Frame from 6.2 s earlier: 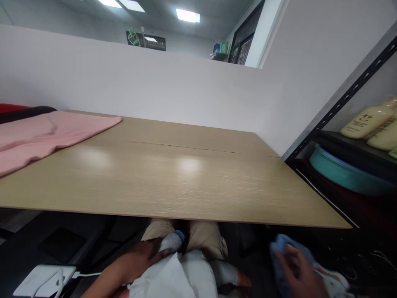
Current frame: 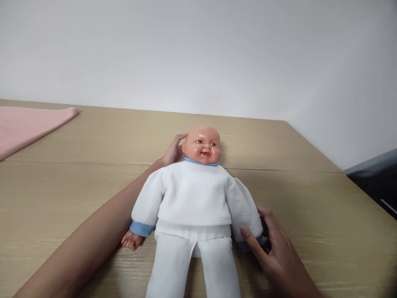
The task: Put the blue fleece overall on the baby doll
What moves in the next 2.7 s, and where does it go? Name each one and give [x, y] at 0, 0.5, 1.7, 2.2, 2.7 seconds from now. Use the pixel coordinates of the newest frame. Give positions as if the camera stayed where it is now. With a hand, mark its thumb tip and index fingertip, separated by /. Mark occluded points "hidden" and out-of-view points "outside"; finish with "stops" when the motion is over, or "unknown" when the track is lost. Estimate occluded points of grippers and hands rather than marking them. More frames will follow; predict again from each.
baby doll in white clothes: [194, 215] [193, 204] [194, 204] [192, 202] [192, 200]
left hand: [186, 132]/[205, 146] [184, 130]/[199, 138] [187, 134]/[199, 142] [187, 133]/[201, 142] [185, 134]/[194, 139]
right hand: [243, 224]/[246, 209] [246, 224]/[246, 204] [244, 225]/[246, 206] [243, 224]/[245, 205] [246, 223]/[249, 201]

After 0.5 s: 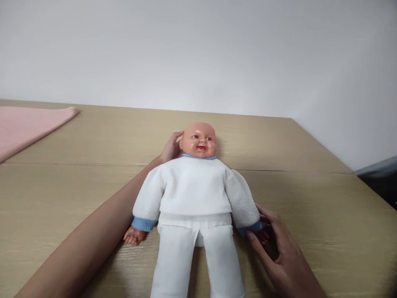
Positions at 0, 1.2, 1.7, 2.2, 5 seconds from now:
baby doll in white clothes: [195, 207] [196, 210] [195, 211] [196, 213] [145, 215]

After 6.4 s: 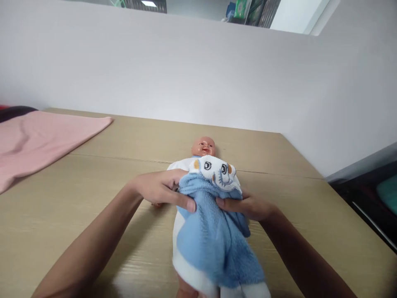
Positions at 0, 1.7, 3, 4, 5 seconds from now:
blue fleece overall: [212, 223] [215, 195] outside outside [197, 271]
left hand: [196, 213]/[197, 208] [216, 195]/[213, 192] [178, 295]/[183, 260] outside/[178, 263] [173, 267]/[173, 249]

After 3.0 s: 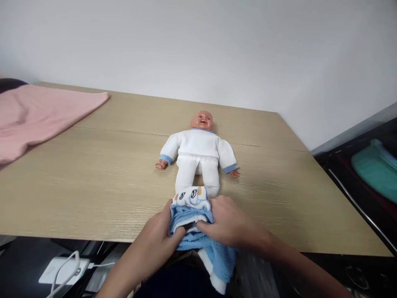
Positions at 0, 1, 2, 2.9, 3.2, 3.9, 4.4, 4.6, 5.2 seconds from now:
blue fleece overall: [200, 230] [192, 230] [196, 208] [192, 212] [195, 206] [200, 197] [207, 201] [206, 196] [213, 197]
left hand: [182, 221]/[185, 203] [174, 231]/[181, 207] [177, 207]/[177, 195] [172, 202]/[168, 190] [173, 198]/[177, 192] [172, 180]/[168, 170] [210, 186]/[208, 177] [208, 177]/[201, 172] [203, 196]/[217, 181]
right hand: [200, 219]/[204, 221] [196, 227]/[196, 213] [200, 203]/[195, 192] [204, 208]/[188, 192] [197, 201]/[194, 197] [210, 190]/[209, 180] [214, 193]/[214, 182] [217, 188]/[218, 182] [226, 188]/[225, 193]

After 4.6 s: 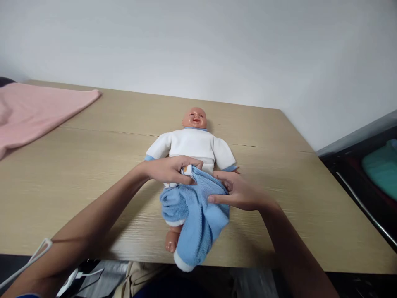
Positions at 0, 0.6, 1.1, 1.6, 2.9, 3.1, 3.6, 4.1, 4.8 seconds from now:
blue fleece overall: [195, 209] [203, 211] [204, 214] [203, 210] [197, 194] [200, 194] [209, 212] [212, 231] [209, 226]
left hand: [198, 186]/[191, 180] [191, 210]/[208, 190] [204, 192]/[216, 182] [189, 200]/[204, 190] [191, 192]/[198, 188] [200, 186]/[207, 183] [208, 221]/[213, 201] [201, 225]/[204, 207] [203, 218]/[206, 200]
right hand: [207, 199]/[210, 190] [218, 201]/[218, 204] [219, 213]/[209, 203] [227, 219]/[205, 203] [212, 208]/[198, 186] [220, 184]/[211, 175] [215, 210]/[215, 199] [226, 239]/[227, 231] [221, 229]/[219, 216]

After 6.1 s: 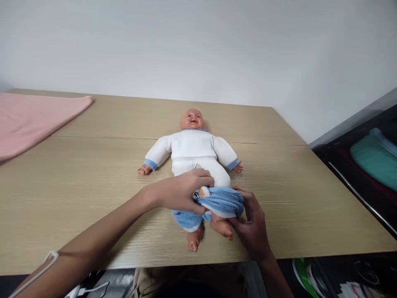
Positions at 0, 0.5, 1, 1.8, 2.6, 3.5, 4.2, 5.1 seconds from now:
blue fleece overall: [212, 204] [208, 202] [200, 199] [196, 184] [194, 174] [194, 176] [196, 176] [196, 171]
left hand: [206, 208]/[206, 197] [214, 210]/[208, 189] [179, 199]/[174, 190] [177, 161]/[171, 167] [181, 147]/[180, 151] [176, 152]/[176, 153] [179, 151]/[178, 153] [180, 150]/[179, 148]
right hand: [226, 208]/[229, 194] [229, 211]/[223, 194] [221, 179]/[222, 181] [212, 157]/[212, 158] [209, 145]/[210, 150] unknown

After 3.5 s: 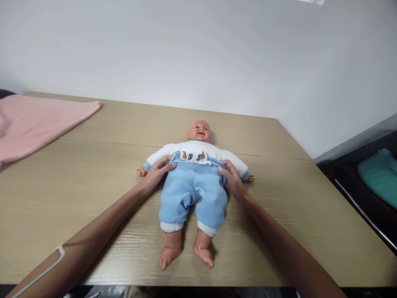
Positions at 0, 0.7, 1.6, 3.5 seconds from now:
left hand: [178, 163]/[177, 164] [181, 162]/[180, 163] [181, 161]/[181, 158] [180, 169]/[178, 172]

